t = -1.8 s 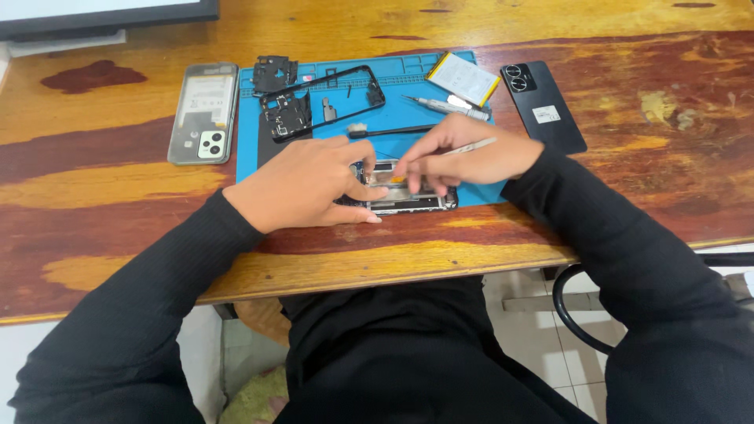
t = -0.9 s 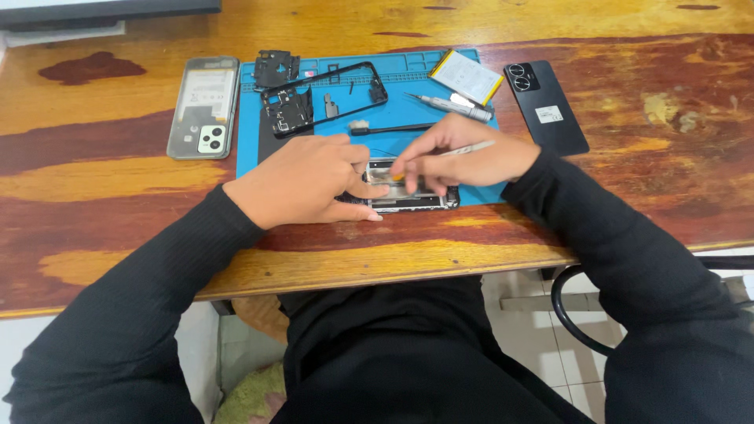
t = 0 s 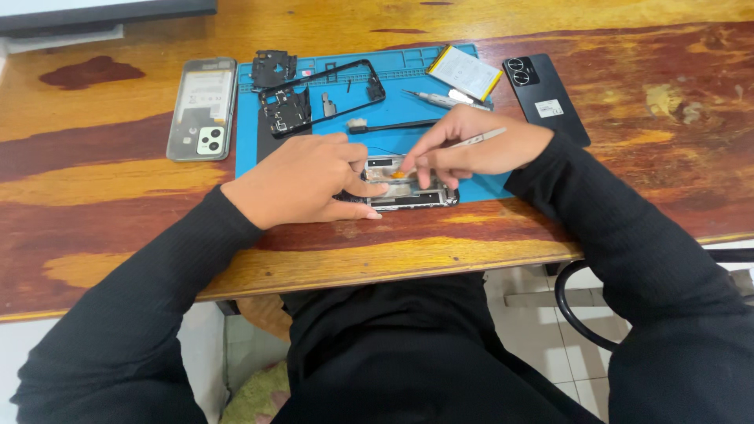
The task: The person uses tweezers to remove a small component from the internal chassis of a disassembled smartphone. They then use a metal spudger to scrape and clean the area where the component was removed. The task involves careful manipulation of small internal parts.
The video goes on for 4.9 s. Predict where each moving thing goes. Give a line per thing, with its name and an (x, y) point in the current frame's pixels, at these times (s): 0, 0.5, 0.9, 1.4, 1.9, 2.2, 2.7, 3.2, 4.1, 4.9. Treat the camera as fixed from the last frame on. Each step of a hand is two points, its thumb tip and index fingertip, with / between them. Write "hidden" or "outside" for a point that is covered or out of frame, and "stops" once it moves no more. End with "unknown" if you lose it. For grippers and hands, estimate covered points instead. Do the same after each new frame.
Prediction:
flat metal spudger: (452, 148) (489, 117) (476, 135) (480, 130) (478, 131) (475, 135) (492, 128) (486, 118) (478, 121) (472, 147)
left hand: (372, 219)/(374, 193) (371, 221)/(377, 194) (379, 222)/(381, 195) (384, 220)/(375, 199) (386, 218)/(378, 202) (386, 220)/(378, 201) (389, 218)/(385, 191) (390, 218)/(386, 194) (391, 220)/(389, 196) (394, 192)/(387, 173)
right hand: (424, 162)/(404, 173) (448, 124)/(437, 150) (440, 144)/(435, 164) (448, 150)/(431, 160) (447, 151)/(429, 162) (445, 155)/(428, 165) (462, 146)/(442, 156) (463, 134)/(454, 141) (450, 136)/(440, 142) (455, 172)/(430, 162)

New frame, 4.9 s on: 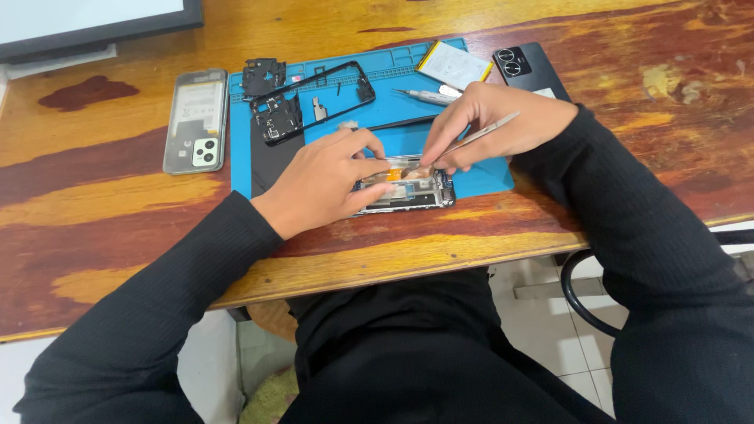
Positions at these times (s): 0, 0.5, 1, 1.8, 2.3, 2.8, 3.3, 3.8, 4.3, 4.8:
flat metal spudger: (464, 143) (484, 133) (495, 115) (479, 110) (480, 108) (462, 81) (443, 93) (433, 103) (436, 95) (440, 89)
left hand: (388, 193)/(380, 174) (387, 194)/(408, 178) (397, 229)/(399, 190) (394, 223)/(414, 191) stops
right hand: (448, 169)/(422, 161) (461, 161)/(436, 151) (466, 135)/(454, 146) (458, 135)/(447, 138) (456, 104)/(445, 105) (452, 102)/(433, 127) (433, 109)/(432, 115) (428, 122)/(427, 126) (427, 112)/(430, 116) (429, 110)/(431, 116)

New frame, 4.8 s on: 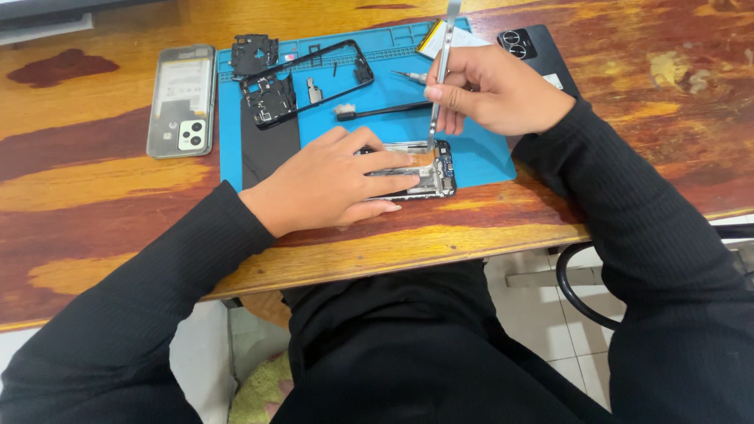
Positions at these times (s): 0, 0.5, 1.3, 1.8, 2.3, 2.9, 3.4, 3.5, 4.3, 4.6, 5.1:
flat metal spudger: (443, 71) (440, 74) (429, 82) (433, 83) (432, 88) stops
left hand: (388, 214)/(411, 178) (388, 213)/(413, 177) (391, 214)/(408, 187) (372, 197)/(362, 185) (377, 206)/(384, 184) (374, 211)/(374, 191) (375, 211)/(378, 190) stops
right hand: (431, 93)/(432, 99) (430, 99)/(431, 105) (416, 100)/(418, 107) (419, 103)/(415, 104) (418, 101)/(415, 112) (412, 98)/(422, 120) (419, 103)/(427, 125) (418, 101)/(426, 122) (415, 103)/(430, 128) stops

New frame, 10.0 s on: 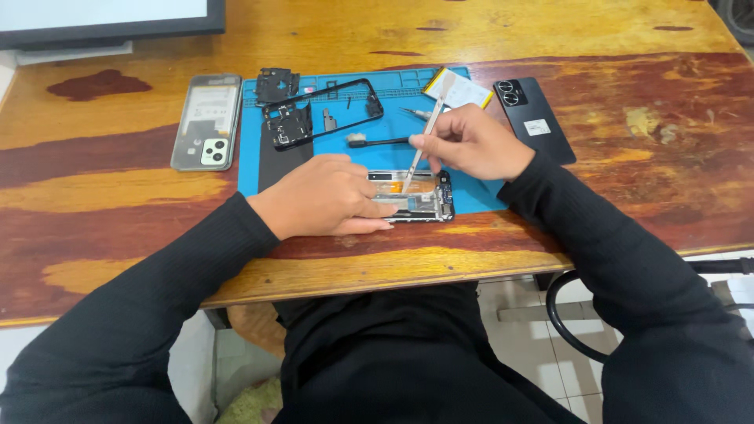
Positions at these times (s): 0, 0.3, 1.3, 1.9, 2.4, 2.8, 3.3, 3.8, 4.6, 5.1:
left hand: (383, 230)/(386, 213) (383, 230)/(385, 214) (388, 229)/(394, 209) (387, 230)/(391, 211) (382, 230)/(387, 211) (384, 229)/(387, 210) (384, 229)/(388, 209) (398, 240)/(406, 193) (407, 243)/(401, 189) (408, 242)/(399, 194)

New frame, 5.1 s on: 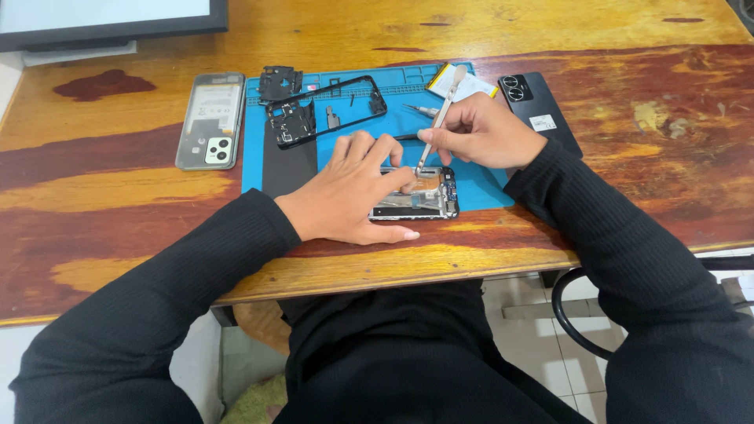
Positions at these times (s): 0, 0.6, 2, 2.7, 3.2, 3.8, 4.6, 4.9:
flat metal spudger: (439, 119) (440, 120) (442, 126) (432, 130) (424, 135) (427, 144) (440, 161) (437, 163)
left hand: (411, 239)/(401, 190) (411, 239)/(405, 190) (398, 219)/(378, 180) (384, 226)/(381, 206) stops
right hand: (424, 138)/(431, 156) (424, 140)/(432, 157) (426, 140)/(437, 160) (417, 142)/(425, 162) (410, 148)/(428, 171) (415, 160)/(410, 162) (426, 172)/(432, 179) (423, 165)/(442, 188)

